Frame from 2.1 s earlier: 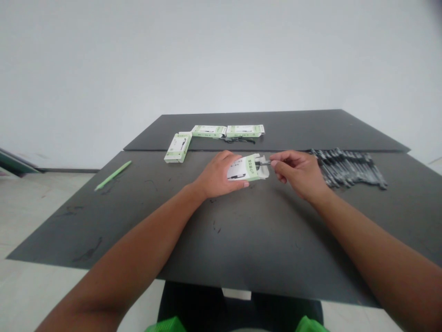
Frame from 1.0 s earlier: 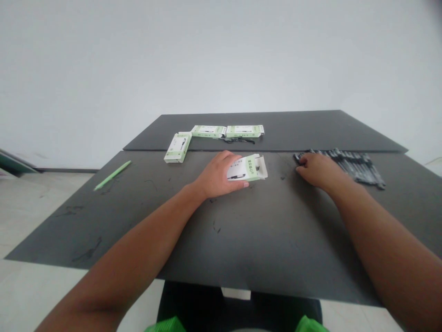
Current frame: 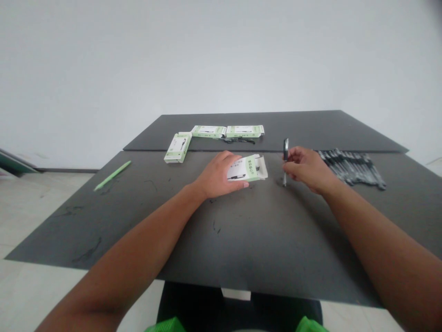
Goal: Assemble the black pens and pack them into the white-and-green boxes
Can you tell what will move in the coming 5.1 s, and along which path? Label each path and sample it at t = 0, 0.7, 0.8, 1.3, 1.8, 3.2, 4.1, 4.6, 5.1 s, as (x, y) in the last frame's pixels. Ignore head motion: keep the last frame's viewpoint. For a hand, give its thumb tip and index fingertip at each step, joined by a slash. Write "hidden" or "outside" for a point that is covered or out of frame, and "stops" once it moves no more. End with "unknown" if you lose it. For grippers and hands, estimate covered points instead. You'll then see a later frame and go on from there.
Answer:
black pen: (285, 162) (285, 153) (287, 152) (281, 152) (257, 160) (258, 165) hidden hidden hidden
black pen: hidden hidden hidden hidden hidden (310, 170) (310, 170) (308, 171) (294, 175)
right hand: (282, 168)/(282, 158) (286, 149)/(305, 134) (288, 148)/(308, 134) (284, 148)/(303, 139) (273, 156)/(271, 153) (269, 163)/(270, 170) (307, 142)/(303, 143) (299, 167)/(303, 169) (293, 172)/(289, 170)

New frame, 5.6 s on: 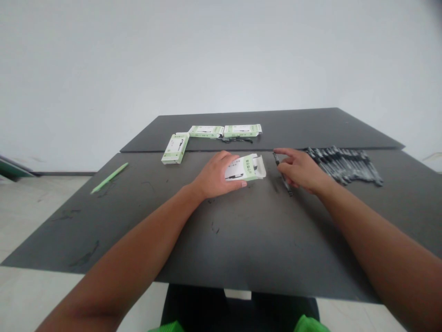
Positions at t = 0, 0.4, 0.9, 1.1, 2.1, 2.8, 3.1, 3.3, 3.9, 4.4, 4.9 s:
black pen: (282, 172) (283, 167) (285, 155) (282, 153) (258, 161) hidden hidden hidden hidden hidden hidden
black pen: hidden hidden hidden hidden (312, 167) (312, 167) (312, 167) (311, 167) (310, 166) (301, 170) (288, 162)
right hand: (278, 170)/(272, 153) (280, 161)/(277, 140) (284, 152)/(302, 136) (283, 151)/(305, 137) (269, 157)/(266, 157) (262, 167)/(262, 167) (270, 164)/(264, 162) (284, 158)/(277, 154) (305, 165)/(303, 164) (298, 167)/(298, 159) (284, 160)/(283, 139)

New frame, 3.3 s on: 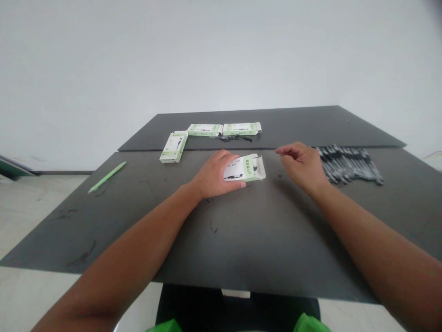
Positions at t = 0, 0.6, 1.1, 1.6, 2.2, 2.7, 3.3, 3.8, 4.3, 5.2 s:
black pen: (311, 166) (309, 165) (300, 169) (287, 162) (284, 162) (284, 154) (276, 151) (255, 161) hidden hidden
right hand: (283, 157)/(276, 153) (305, 164)/(302, 164) (297, 166)/(298, 158) (283, 159)/(282, 138) (282, 158)/(284, 136) (285, 151)/(304, 135) (280, 147)/(295, 139) (260, 162)/(258, 164) (258, 167)/(261, 178) (255, 173)/(257, 159)

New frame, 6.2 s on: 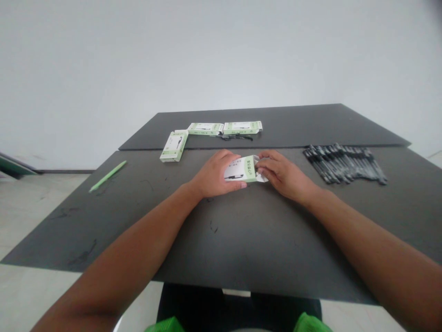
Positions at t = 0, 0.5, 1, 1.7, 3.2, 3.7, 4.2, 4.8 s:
right hand: (261, 170)/(254, 171) (260, 174)/(256, 173) (269, 169)/(268, 167) (259, 169)/(258, 175) (256, 174)/(254, 151) (256, 174)/(251, 157) (255, 174)/(249, 159) (259, 166)/(255, 145)

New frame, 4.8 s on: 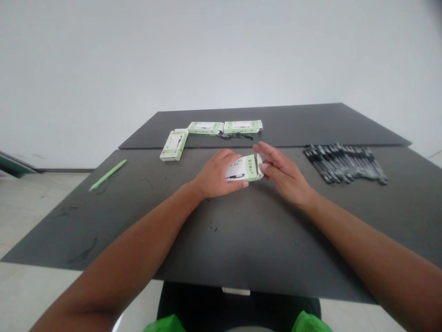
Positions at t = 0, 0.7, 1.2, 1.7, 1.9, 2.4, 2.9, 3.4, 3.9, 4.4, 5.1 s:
right hand: (259, 165)/(255, 145) (257, 169)/(253, 153) (256, 170)/(254, 154) (256, 169)/(251, 154) (257, 168)/(250, 154) (255, 167)/(250, 153) (254, 169)/(249, 154) (251, 171)/(251, 157) (257, 164)/(252, 154) (253, 167)/(250, 156) (260, 157)/(252, 156)

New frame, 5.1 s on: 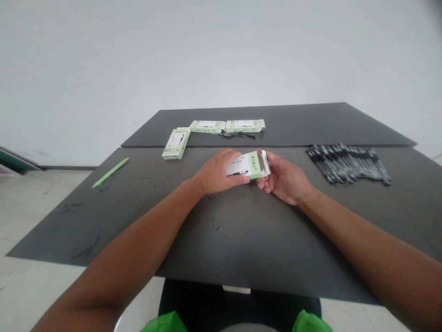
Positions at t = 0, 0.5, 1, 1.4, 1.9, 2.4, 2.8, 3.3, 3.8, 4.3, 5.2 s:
white-and-green pen box: (242, 166) (243, 169) (243, 169) (243, 169) (243, 169) (243, 169) (243, 169) (241, 167) (252, 162) stops
left hand: (250, 181)/(245, 160) (251, 184)/(247, 159) (251, 185)/(247, 160) (252, 186)/(248, 161) (252, 186)/(248, 161) (254, 187)/(258, 156) (254, 183)/(256, 158) (258, 181)/(257, 156) (244, 190)/(238, 144) (242, 179)/(244, 150) (249, 176)/(244, 155)
right hand: (262, 156)/(254, 155) (256, 164)/(254, 155) (256, 165)/(251, 155) (258, 165)/(249, 154) (256, 166)/(250, 154) (258, 166)/(251, 152) (256, 163)/(252, 153) (246, 169)/(252, 153) (265, 157)/(266, 153) (264, 158)/(264, 149) (261, 154)/(265, 160)

